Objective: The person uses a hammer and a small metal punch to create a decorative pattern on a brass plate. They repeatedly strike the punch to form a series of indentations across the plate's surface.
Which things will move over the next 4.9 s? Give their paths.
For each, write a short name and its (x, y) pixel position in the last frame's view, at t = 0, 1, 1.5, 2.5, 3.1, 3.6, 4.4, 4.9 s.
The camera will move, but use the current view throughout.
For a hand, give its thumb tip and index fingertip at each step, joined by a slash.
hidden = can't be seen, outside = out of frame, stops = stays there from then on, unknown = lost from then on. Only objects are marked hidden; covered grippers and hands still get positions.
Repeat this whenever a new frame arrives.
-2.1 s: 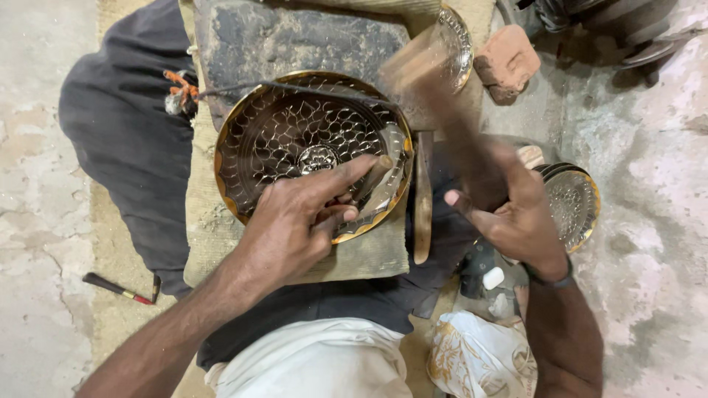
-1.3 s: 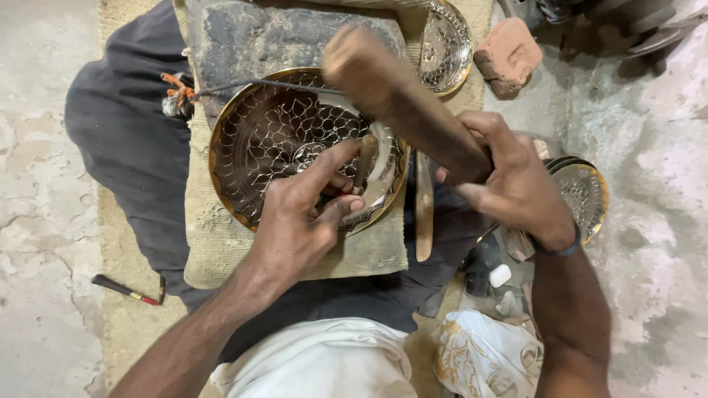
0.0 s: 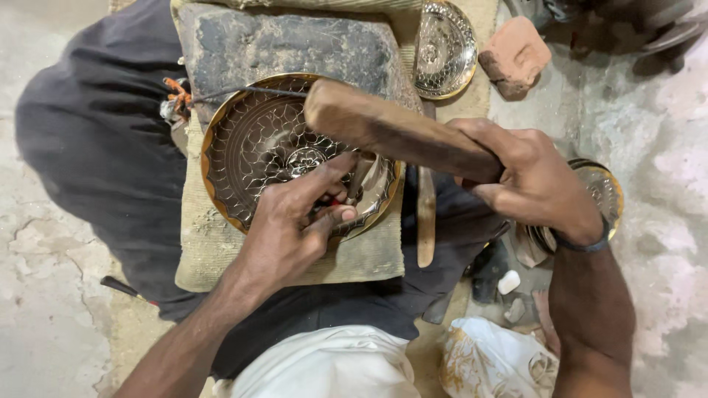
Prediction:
wooden mallet: (400, 133) (411, 117) (391, 118) (471, 80) (393, 144) (406, 121) (419, 146) (475, 118)
small metal punch with red band: (358, 179) (362, 167) (360, 172) (363, 175) (360, 185) (349, 193) (340, 188) (339, 186)
left hand: (353, 210)/(361, 158) (356, 206)/(361, 152) (351, 204)/(355, 150) (341, 209)/(358, 159) (343, 211)/(363, 161) (304, 228)/(361, 179) (320, 225)/(339, 172) (323, 220)/(338, 170)
right hand: (473, 188)/(448, 132) (463, 172)/(449, 113) (464, 163)/(443, 100) (465, 176)/(450, 117) (443, 190)/(440, 133) (386, 195)/(405, 165) (404, 220)/(423, 190) (429, 198)/(447, 163)

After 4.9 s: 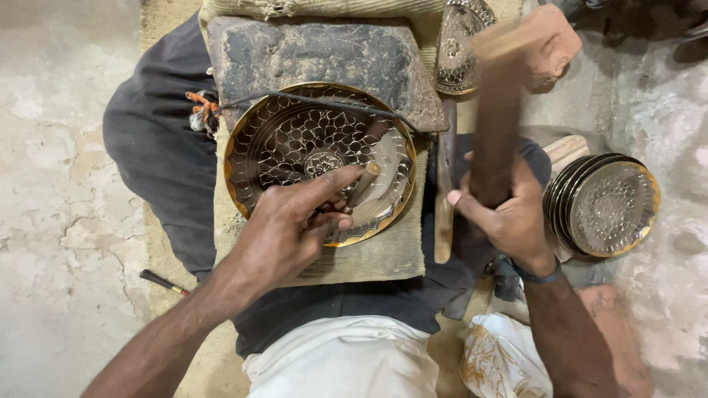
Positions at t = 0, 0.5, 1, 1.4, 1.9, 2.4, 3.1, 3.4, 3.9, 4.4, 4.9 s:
wooden mallet: (498, 116) (439, 133) (496, 117) (439, 147) (489, 136) (434, 118) (493, 110) (408, 162) (490, 141) (456, 142) (440, 153)
left hand: (346, 220)/(359, 171) (343, 223)/(362, 170) (341, 225)/(359, 176) (332, 223)/(365, 171) (322, 228)/(363, 179) (345, 220)/(356, 170) (341, 222)/(360, 171) (336, 223)/(359, 174) (326, 228)/(370, 177) (359, 221)/(366, 164) (346, 218)/(364, 166)
right hand: (450, 197)/(469, 162) (459, 205)/(466, 150) (457, 209)/(469, 159) (453, 218)/(461, 166) (451, 217)/(462, 176) (455, 193)/(463, 166) (453, 202)/(469, 157) (452, 221)/(456, 172) (461, 231)/(475, 187) (483, 211)/(498, 160) (486, 200)/(478, 152)

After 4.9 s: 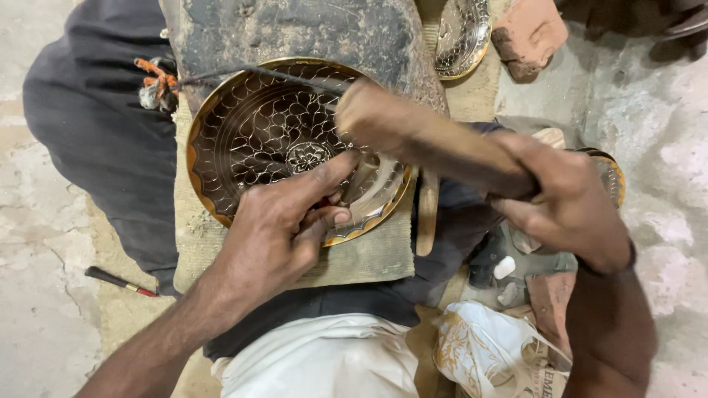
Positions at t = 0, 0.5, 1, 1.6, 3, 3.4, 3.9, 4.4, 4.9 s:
wooden mallet: (434, 142) (480, 128) (443, 138) (403, 128) (425, 127) (432, 107) (447, 64) (560, 64) (575, 75)
left hand: (331, 213)/(355, 155) (326, 218)/(358, 156) (347, 209)/(356, 152) (349, 213)/(343, 153) (343, 214)/(358, 154) (353, 215)/(360, 154) stops
right hand: (479, 194)/(475, 143) (487, 209)/(491, 165) (482, 205)/(493, 149) (487, 171)/(476, 114) (490, 193)/(487, 139) (465, 181)/(484, 124) (492, 141)/(488, 108) (505, 146)/(507, 104) (514, 165)/(531, 135)

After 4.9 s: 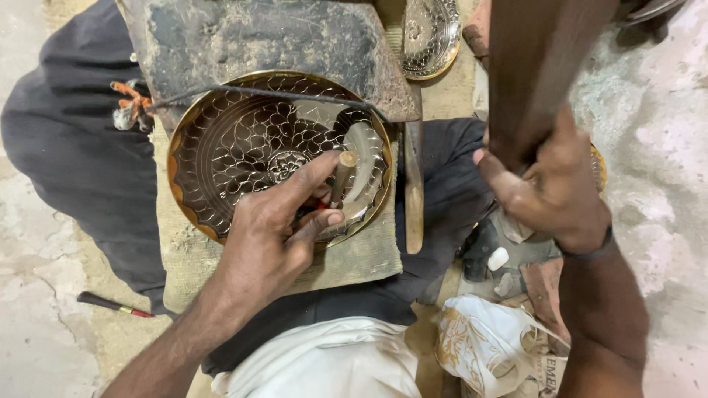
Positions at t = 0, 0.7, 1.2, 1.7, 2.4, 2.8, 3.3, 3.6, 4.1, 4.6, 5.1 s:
wooden mallet: (537, 66) (421, 75) (353, 113) (395, 151) (350, 122) (451, 81) (370, 131) (382, 132) (436, 92) (372, 143) (372, 150)
small metal punch with red band: (340, 181) (294, 200) (238, 181) (338, 185) (324, 183) (326, 183) (331, 183) (333, 184) (336, 185) stops
left hand: (337, 215)/(339, 156) (315, 234)/(304, 172) (277, 231)/(256, 170) (330, 218)/(344, 170) (327, 219)/(328, 162) (323, 221)/(322, 157) (323, 221)/(328, 159) (323, 221)/(334, 159) (323, 221)/(333, 160) (325, 222)/(342, 158) (326, 225)/(339, 180)
right hand: (489, 157)/(501, 127) (425, 173)/(444, 126) (377, 208)/(399, 176) (426, 224)/(441, 160) (443, 169)/(414, 110) (443, 177)/(445, 104) (445, 193)/(444, 133) (445, 198)/(442, 136) (440, 203)/(443, 140) (433, 208)/(439, 167) (435, 204)/(439, 146)

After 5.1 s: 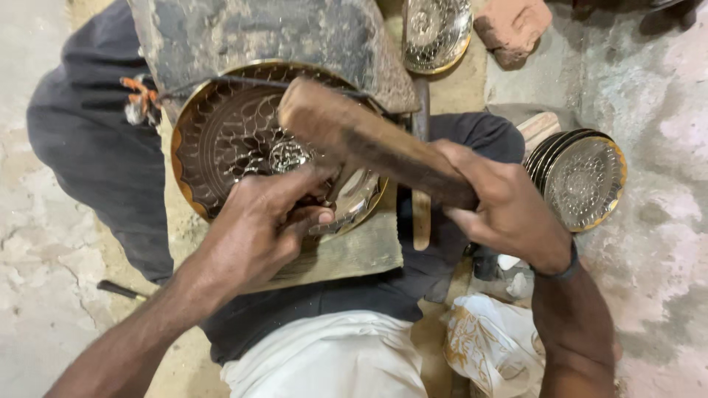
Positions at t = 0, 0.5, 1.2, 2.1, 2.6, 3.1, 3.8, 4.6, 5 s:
wooden mallet: (376, 144) (389, 125) (428, 125) (405, 162) (463, 88) (404, 132) (500, 43) (533, 51) (408, 117)
small metal punch with red band: (341, 182) (345, 179) (348, 183) (348, 188) (344, 177) stops
left hand: (330, 217)/(342, 173) (319, 218)/(346, 151) (304, 217)/(352, 156) (299, 220)/(352, 171) (330, 212)/(346, 145) (326, 202)/(345, 149) (333, 203)/(334, 143) (331, 205)/(337, 145) (338, 202)/(349, 144)
right hand: (440, 198)/(444, 139) (439, 199)/(455, 154) (434, 207)/(454, 162) (436, 216)/(448, 169) (449, 182)/(464, 118) (448, 192)/(452, 137) (455, 138)/(455, 100) (466, 153)/(475, 114) (481, 177)/(477, 119)

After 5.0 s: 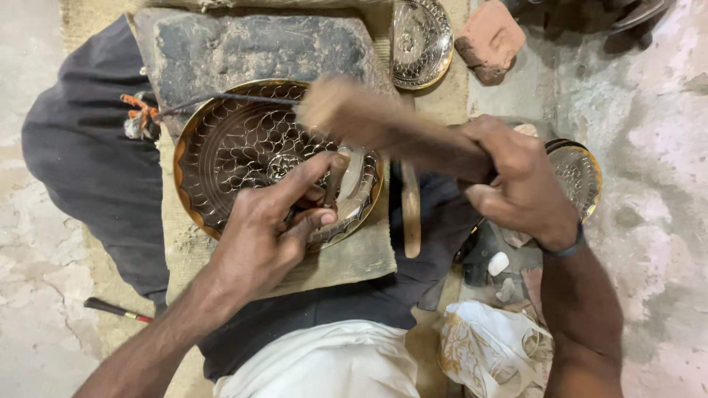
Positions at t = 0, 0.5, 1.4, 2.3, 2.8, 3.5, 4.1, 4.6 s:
wooden mallet: (396, 130) (410, 98) (426, 66) (402, 136) (365, 149) (404, 118) (392, 152) (439, 143)
small metal punch with red band: (334, 184) (337, 185) (209, 137) (311, 185) (306, 185) (314, 182) stops
left hand: (332, 211)/(342, 156) (328, 220)/(337, 160) (262, 195)/(209, 101) (300, 220)/(315, 158) (300, 215)/(305, 164) (296, 218)/(312, 158) (294, 217)/(320, 160) (278, 224)/(320, 162)
right hand: (466, 185)/(460, 132) (444, 195)/(445, 147) (399, 162)/(423, 124) (405, 212)/(422, 162) (413, 204)/(419, 156) (410, 209)/(422, 162) (410, 218)/(422, 171) (411, 219)/(432, 170)

